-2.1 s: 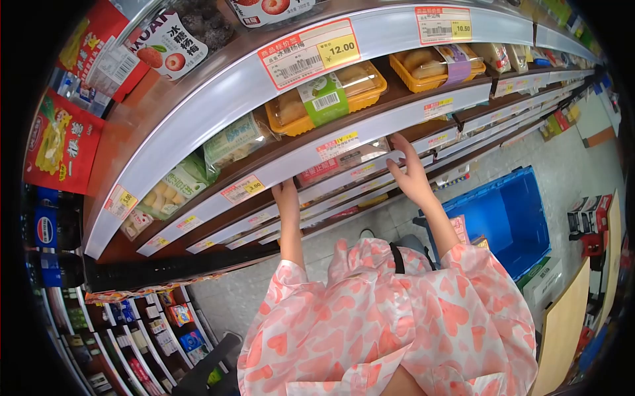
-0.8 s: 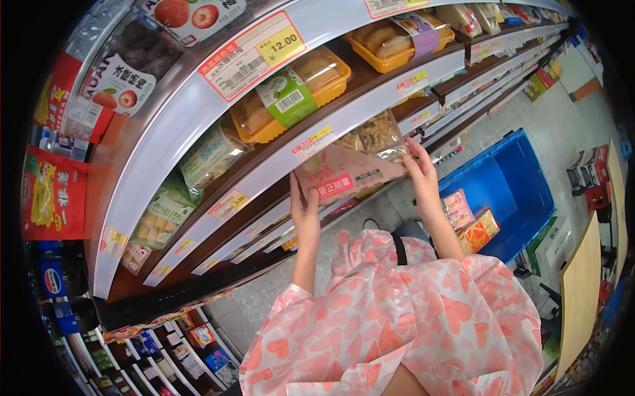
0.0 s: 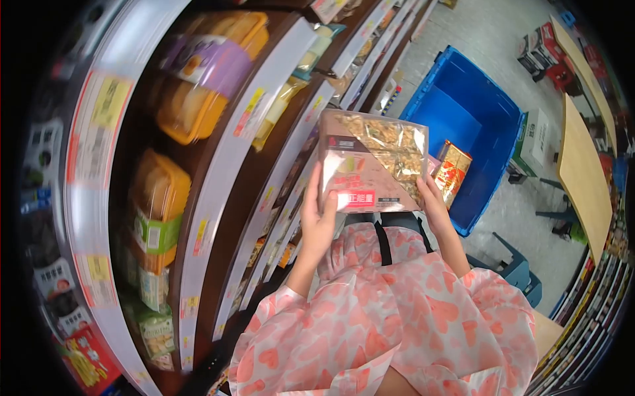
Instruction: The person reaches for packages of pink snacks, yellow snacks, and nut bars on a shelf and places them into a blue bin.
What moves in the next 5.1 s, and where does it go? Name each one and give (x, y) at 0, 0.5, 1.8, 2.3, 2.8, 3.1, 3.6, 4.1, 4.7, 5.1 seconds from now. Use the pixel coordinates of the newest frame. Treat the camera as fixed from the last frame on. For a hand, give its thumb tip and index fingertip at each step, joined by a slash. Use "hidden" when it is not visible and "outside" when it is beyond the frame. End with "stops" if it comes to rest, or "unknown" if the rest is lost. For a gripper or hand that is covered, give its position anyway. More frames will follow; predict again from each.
pink-brown box of nut bars: (374, 161) (451, 142) (446, 119) (441, 116) stops
left hand: (336, 191)/(318, 163) (427, 150)/(418, 128) (413, 176)/(412, 165) (402, 179)/(401, 168) (264, 213)/(261, 201) (216, 232)/(209, 227) (207, 226)/(204, 219) (221, 233)/(210, 227) (211, 235)/(208, 229) (210, 238)/(210, 229)
right hand: (419, 177)/(416, 168) (481, 166)/(473, 161) (457, 125)/(461, 128) (432, 134)/(433, 126) (369, 138)/(366, 129) (264, 169)/(262, 163) (220, 186)/(214, 179) (239, 194)/(224, 177) (253, 194)/(249, 163) (250, 186)/(254, 163)

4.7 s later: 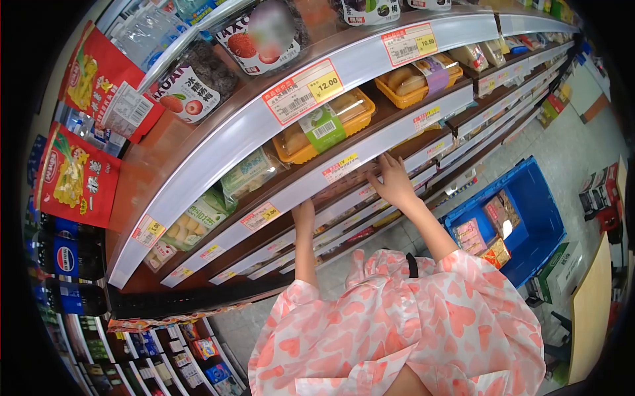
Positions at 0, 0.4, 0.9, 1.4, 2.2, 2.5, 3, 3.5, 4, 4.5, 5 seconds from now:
pink-brown box of nut bars: (345, 181) (351, 179) (360, 184) (364, 190) (381, 200) (419, 195) (481, 213) (522, 221) (506, 212) stops
left hand: (303, 187)/(299, 183) (313, 183)/(312, 179) (337, 205)/(314, 188) (353, 224)/(321, 209) (370, 240)/(340, 223) (404, 229)/(384, 205) (465, 207)/(461, 192) (465, 222)/(466, 208) (466, 226)/(467, 216) (453, 226)/(454, 215) (431, 189)/(440, 182)
right hand: (371, 175)/(381, 152) (383, 164)/(390, 152) (403, 174)/(404, 170) (409, 177)/(405, 173) (423, 210)/(422, 193) (458, 214)/(459, 202) (505, 237)/(499, 236) (530, 236)/(526, 239) (515, 224)/(514, 226) (512, 229)/(507, 230) (507, 215)/(505, 211)

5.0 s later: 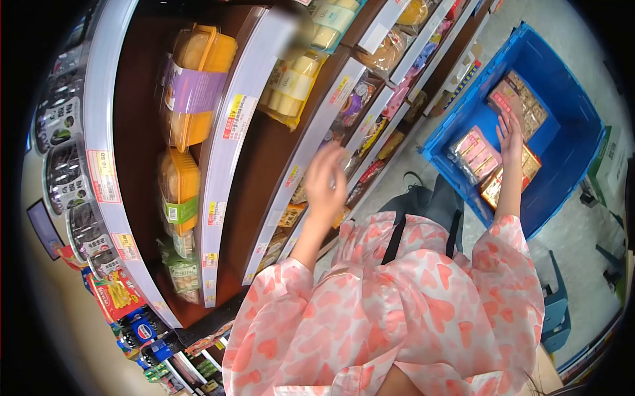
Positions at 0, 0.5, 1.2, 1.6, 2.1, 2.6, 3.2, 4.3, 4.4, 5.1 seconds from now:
clear pack of pink snacks: (474, 154) (474, 154) (474, 154) (474, 154) (475, 153) (473, 151) (470, 145) (303, 264) (279, 274) (249, 288)
left hand: (335, 163)/(340, 150) (301, 123)/(267, 110) (317, 176)/(286, 160) (381, 219)/(374, 195) (385, 239)/(381, 222) (365, 245)/(366, 234) (355, 254)/(356, 244) (300, 272)/(284, 249) (282, 278)/(272, 254) (246, 291)/(244, 274)
right hand: (512, 119)/(510, 112) (493, 164)/(491, 153) (501, 181)/(504, 175) (482, 162)/(487, 168) (482, 159)/(480, 168) (476, 157)/(478, 170) (477, 151)/(480, 161) (324, 277)/(336, 245) (295, 287)/(298, 256) (255, 296)/(249, 276)

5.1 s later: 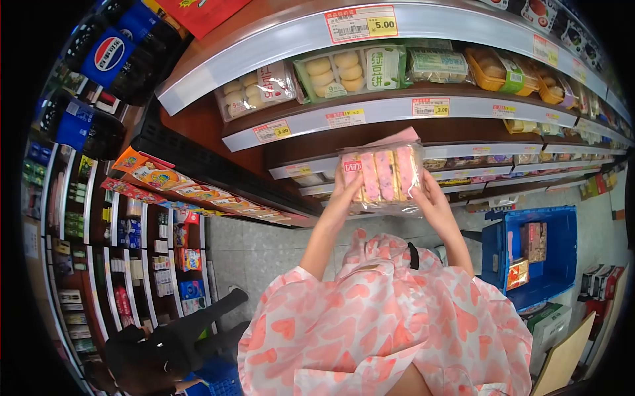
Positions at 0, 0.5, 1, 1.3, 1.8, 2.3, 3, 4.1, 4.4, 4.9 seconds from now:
clear pack of pink snacks: (381, 176) (308, 142) (303, 141) hidden hidden hidden hidden (492, 125) (492, 125) hidden
left hand: (361, 176)/(348, 159) (290, 141)/(266, 132) (281, 134)/(280, 135) (276, 127)/(275, 124) (276, 118)/(274, 115) (274, 122)/(271, 120) (326, 156)/(318, 146) (523, 250)/(527, 247) (517, 243)/(521, 239) (517, 251)/(521, 246)
right hand: (410, 190)/(415, 166) (430, 219)/(442, 193) (432, 224)/(443, 200) (430, 225)/(440, 201) (431, 229)/(440, 206) (435, 236)/(444, 214) (502, 231)/(512, 219) (509, 249)/(510, 246) stops

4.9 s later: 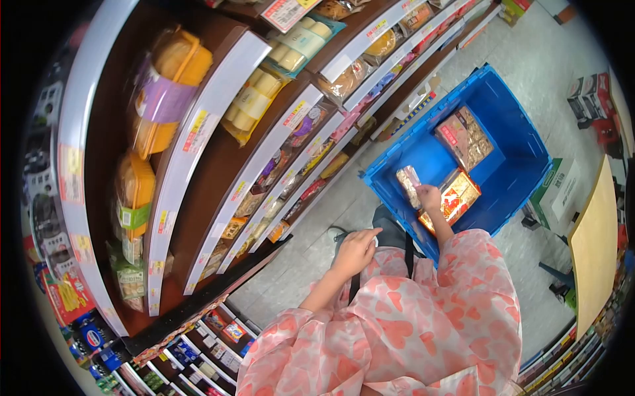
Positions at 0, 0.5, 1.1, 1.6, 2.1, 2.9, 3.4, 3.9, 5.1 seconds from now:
clear pack of pink snacks: (410, 186) (401, 191) (223, 315) (202, 308) (190, 289) (180, 275) (178, 280) (171, 290) (170, 281)
left hand: (373, 243)/(379, 230) (348, 248)/(352, 235) (258, 294)/(216, 257) (221, 309)/(206, 281) (189, 297)/(184, 285) (166, 285)/(164, 279) (167, 289)/(162, 285) (176, 281)/(157, 294) (164, 385)/(142, 373)
right hand: (418, 191)/(418, 185) (415, 189)/(420, 179) (252, 301)/(236, 294) (197, 300)/(189, 296) (206, 292)/(198, 269) (222, 298)/(213, 278) (224, 298)/(215, 279) (225, 296)/(215, 279) outside

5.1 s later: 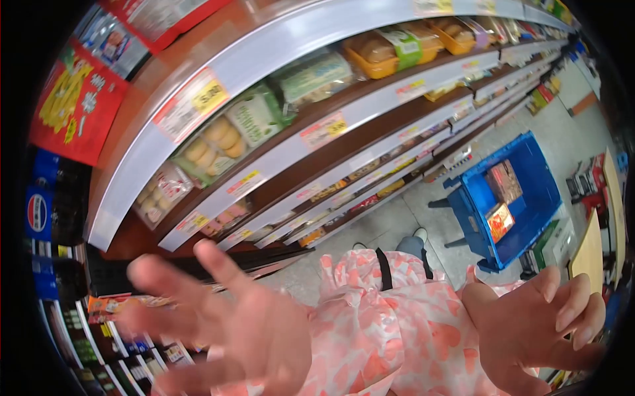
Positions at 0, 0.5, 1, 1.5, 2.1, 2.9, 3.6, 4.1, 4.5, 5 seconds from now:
red and gold pack of yellow snacks: (499, 222) (499, 222) (499, 222) (499, 222) (493, 223) (498, 216) (519, 168) (426, 180) (346, 182) (333, 190)
left hand: (280, 369)/(180, 319) (548, 364)/(620, 239) (608, 185)/(599, 126) (537, 171)/(529, 155) (525, 182)/(518, 167) (525, 187)/(522, 169) (480, 190)/(456, 167) (396, 201)/(380, 186) (318, 213)/(308, 201) (302, 215)/(289, 200)

